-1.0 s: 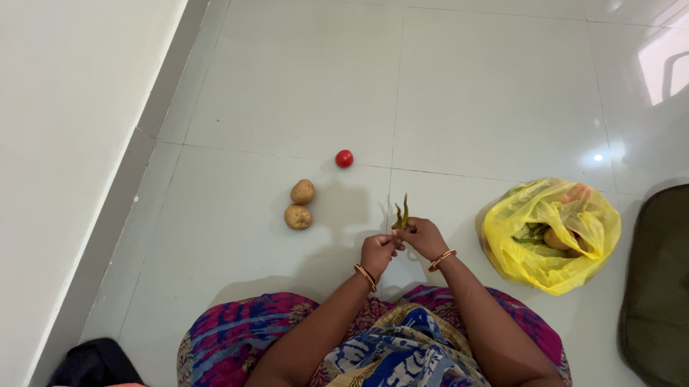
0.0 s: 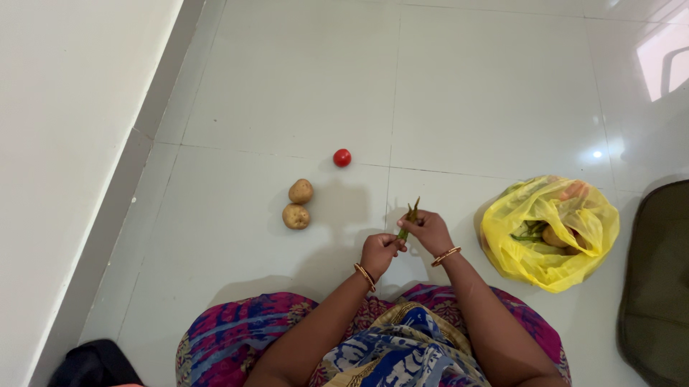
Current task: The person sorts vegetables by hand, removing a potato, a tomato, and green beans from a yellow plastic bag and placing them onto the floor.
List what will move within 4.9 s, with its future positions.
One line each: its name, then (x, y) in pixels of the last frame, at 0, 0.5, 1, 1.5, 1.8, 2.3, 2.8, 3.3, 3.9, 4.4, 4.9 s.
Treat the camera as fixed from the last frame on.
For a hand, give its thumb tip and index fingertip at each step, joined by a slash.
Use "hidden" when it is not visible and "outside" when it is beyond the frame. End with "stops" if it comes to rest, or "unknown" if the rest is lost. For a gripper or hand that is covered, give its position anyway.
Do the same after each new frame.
right hand: (401, 223)/(403, 225) (399, 229)/(406, 214) (411, 210)/(409, 210) (393, 230)/(393, 232) (410, 210)/(409, 213) (394, 228)/(397, 233) (408, 213)/(410, 209) (401, 220)/(404, 224) (394, 230)/(396, 232) (411, 213)/(411, 211) (397, 226)/(404, 233)

